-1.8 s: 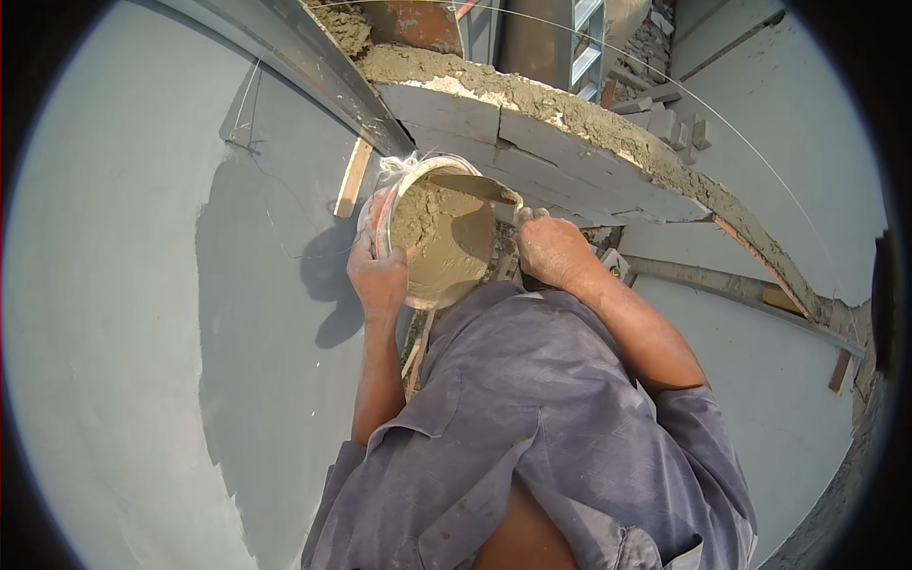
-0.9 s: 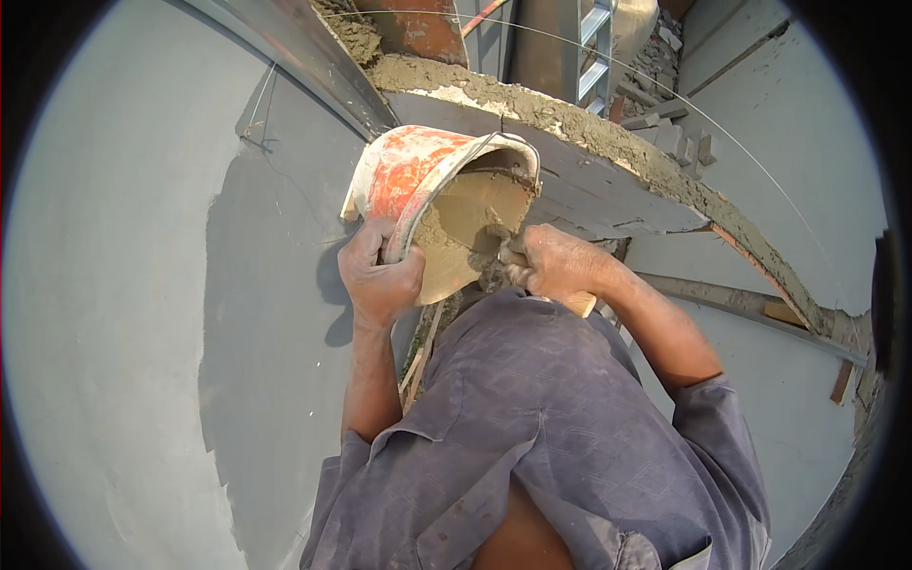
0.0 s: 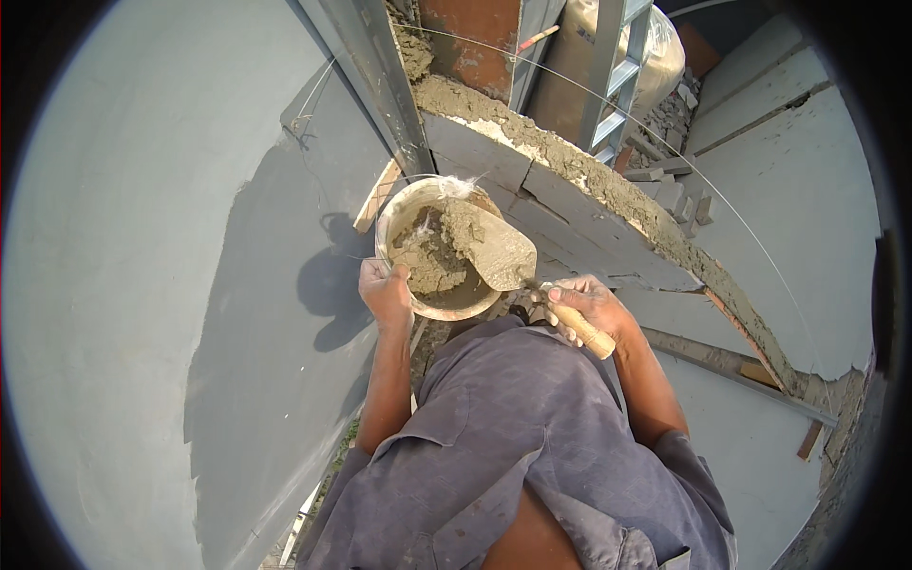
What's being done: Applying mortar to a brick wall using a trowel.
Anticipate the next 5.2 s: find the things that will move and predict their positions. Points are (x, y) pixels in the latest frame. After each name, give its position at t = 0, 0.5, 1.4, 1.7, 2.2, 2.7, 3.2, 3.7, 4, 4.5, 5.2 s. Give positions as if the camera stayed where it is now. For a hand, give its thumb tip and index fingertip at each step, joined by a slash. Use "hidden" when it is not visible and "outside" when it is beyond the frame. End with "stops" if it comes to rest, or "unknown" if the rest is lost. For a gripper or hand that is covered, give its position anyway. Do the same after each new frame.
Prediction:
orange and white mortar bucket: (442, 248) (426, 282) (413, 292) (415, 290) (421, 290) (406, 299) (406, 296) (413, 289) (411, 290) (408, 293) (422, 284)
wooden-handled trowel: (517, 271) (557, 125) (535, 135) (543, 144) (498, 146) (522, 181) (458, 140) (498, 144) (486, 139) (526, 167) (517, 121)
left hand: (401, 268)/(392, 260) (389, 306)/(383, 305) (381, 315)/(374, 318) (382, 311)/(374, 316) (383, 307)/(375, 306) (375, 316)/(367, 319) (376, 315)/(367, 320) (383, 304)/(372, 310) (379, 307)/(371, 310) (378, 311)/(369, 314) (390, 296)/(382, 296)
right hand: (552, 292)/(542, 305) (559, 185)/(570, 175) (542, 184)/(556, 176) (542, 195)/(553, 191) (497, 150)/(492, 167) (539, 199)/(513, 207) (483, 140)/(467, 157) (508, 152)/(500, 172) (496, 150)/(491, 167) (540, 178)/(521, 193) (531, 174)/(534, 164)

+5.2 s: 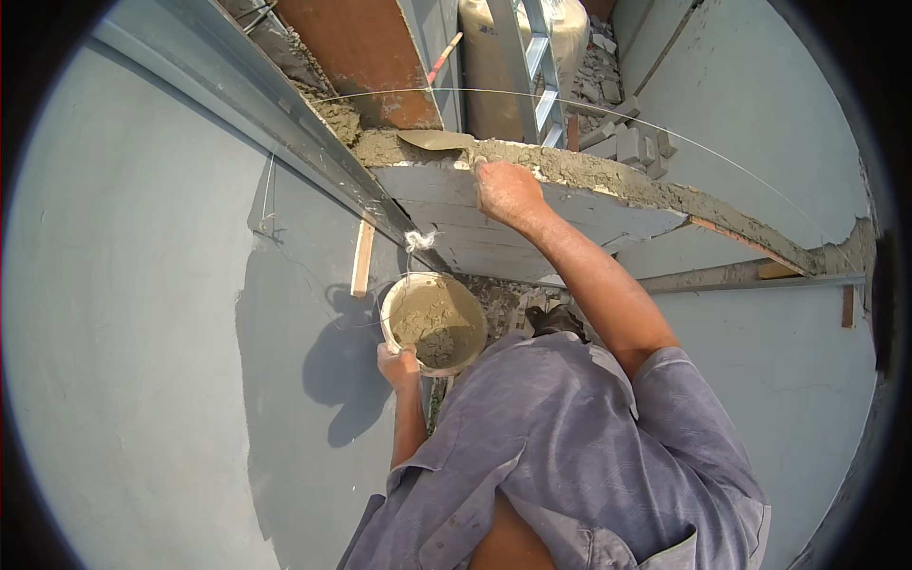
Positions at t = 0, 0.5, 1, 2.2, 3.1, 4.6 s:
orange and white mortar bucket: (433, 323) (427, 326) (458, 270) (453, 272) (431, 330) (424, 326)
wooden-handled trowel: (456, 142) (641, 208) (495, 279) (528, 298) (529, 144) (509, 208)
left hand: (408, 346)/(401, 348) (399, 349)/(393, 348) (424, 295)/(419, 286) (412, 307)/(401, 293) (406, 360)/(400, 361) (396, 351)/(389, 355)
right hand: (487, 186)/(488, 175) (660, 263)/(659, 251) (523, 319)/(528, 310) (571, 294)/(562, 311) (550, 206)/(557, 196) (527, 225)/(518, 243)

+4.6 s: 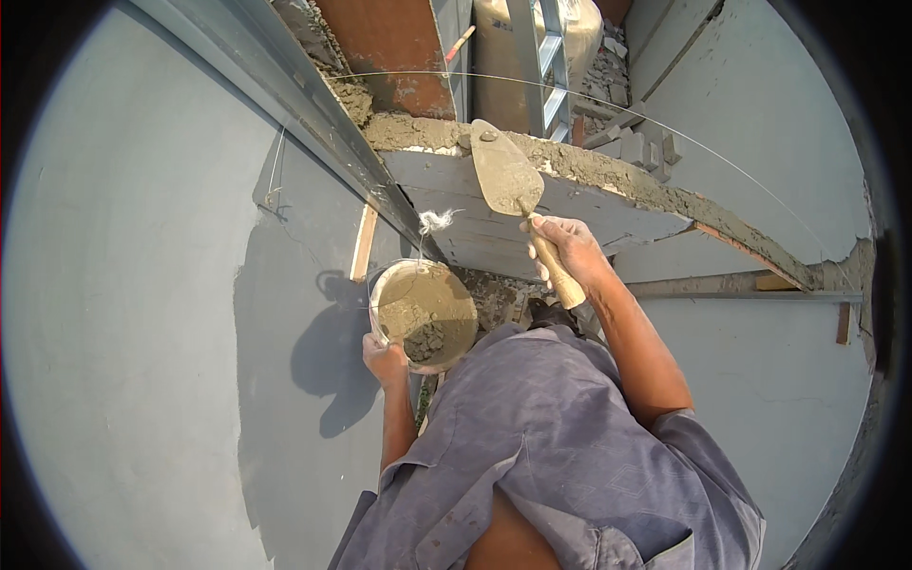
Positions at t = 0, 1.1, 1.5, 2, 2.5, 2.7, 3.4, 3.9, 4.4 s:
orange and white mortar bucket: (423, 315) (413, 331) (415, 322) (418, 320) (431, 291) (430, 283) (459, 281) (494, 256) (495, 257)
wooden-handled trowel: (520, 199) (428, 184) (600, 191) (543, 185) (611, 214) (561, 234) (551, 261) (538, 251) (547, 267)
left hand: (393, 339)/(386, 342) (388, 357)/(382, 359) (387, 347)/(380, 349) (388, 341)/(381, 343) (392, 311)/(386, 306) (386, 307)/(379, 297) (409, 294)/(404, 284) (452, 283)/(449, 278) (438, 282)/(428, 273)
right hand: (537, 218)/(526, 235) (440, 196)/(443, 216) (594, 210)/(583, 223) (549, 204)/(544, 223) (609, 247)/(605, 264) (575, 257)/(577, 279) (573, 298)/(576, 297) (560, 279)/(566, 276) (581, 300)/(586, 312)

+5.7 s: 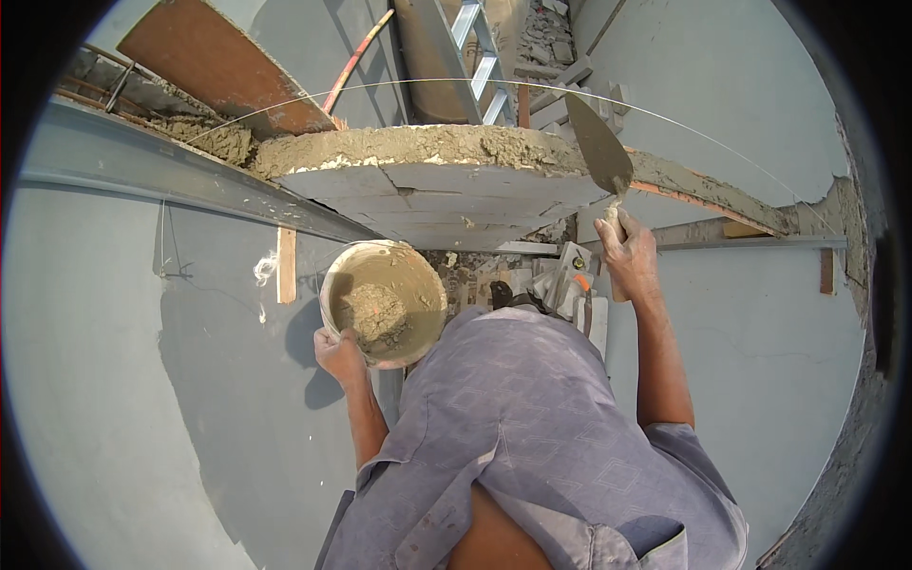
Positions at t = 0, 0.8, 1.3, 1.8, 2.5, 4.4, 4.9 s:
orange and white mortar bucket: (383, 304) (380, 306) (376, 300) (380, 301) (372, 373) hidden (366, 344)
wooden-handled trowel: (611, 177) (497, 172) (547, 178) (545, 193) (586, 188) (504, 166) (522, 186)
left hand: (347, 332)/(341, 332) (345, 331)/(340, 332) (341, 326)/(335, 324) (346, 326)/(341, 326) (359, 389)/(352, 390) unknown
right hand: (593, 230)/(602, 234) (508, 195)/(508, 217) (534, 201)/(537, 227) (547, 226)/(556, 254) (593, 207)/(583, 228) (508, 187)/(502, 207) (531, 204)/(524, 226)

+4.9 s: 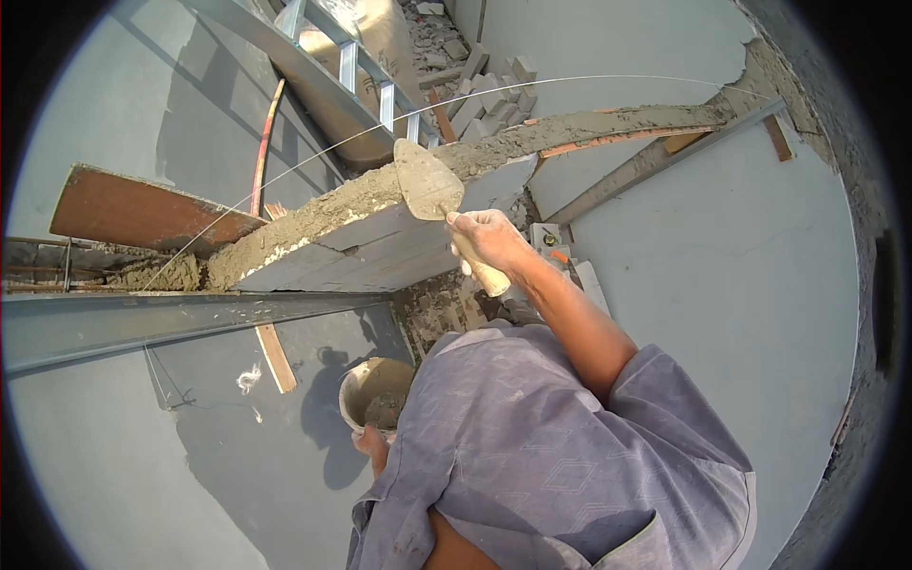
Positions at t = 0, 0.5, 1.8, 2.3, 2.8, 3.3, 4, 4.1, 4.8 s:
orange and white mortar bucket: (376, 398) (364, 380) (381, 406) (373, 398) (384, 408) (384, 420) (384, 355) (394, 336) (418, 298)
wooden-handled trowel: (440, 202) (409, 281) (271, 299) (253, 276) (259, 275) (282, 300) (414, 342) (403, 340) (467, 324)
left hand: (368, 426)/(364, 428) (351, 404)/(345, 405) (374, 434)/(369, 437) (362, 426)/(355, 426) (378, 434)/(371, 436) (382, 444)/(377, 447) (356, 382)/(350, 381) (363, 360)/(356, 358) (373, 332)/(368, 327)
right hand: (455, 216)/(458, 239) (448, 297)/(466, 311) (291, 308)/(310, 309) (267, 291)/(285, 287) (284, 308)/(297, 296) (332, 339)/(333, 323) (438, 357)/(438, 347) (445, 359)/(440, 350) (518, 341)/(510, 347)

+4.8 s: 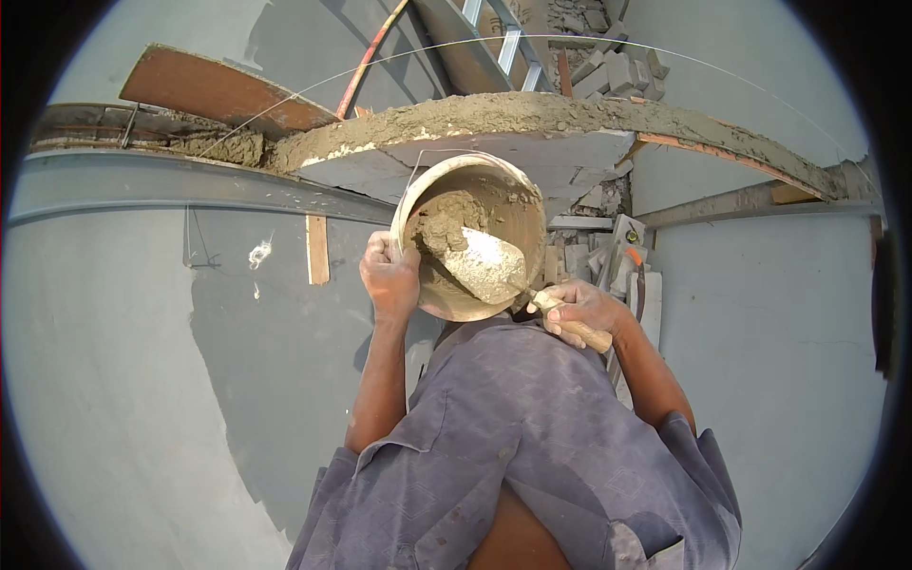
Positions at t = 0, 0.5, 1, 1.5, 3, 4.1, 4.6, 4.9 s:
orange and white mortar bucket: (467, 237) (432, 271) (408, 278) (392, 297) (392, 299) (352, 262) (380, 278) (378, 292)
wooden-handled trowel: (504, 279) (483, 271) (760, 156) (456, 266) outside (425, 283) (374, 261) outside
left hand: (411, 253)/(408, 247) (393, 289)/(388, 286) (377, 300)/(373, 296) (361, 314)/(357, 310) (368, 325)/(364, 323) (342, 301)/(335, 300) (347, 311)/(340, 310) (353, 320)/(346, 322)
right hand: (547, 317)/(539, 319) (513, 306)/(506, 302) (545, 164)/(594, 112) (492, 311)/(498, 297) (322, 81)/outside (449, 299)/(442, 286) (428, 283)/(407, 285) (347, 50)/outside

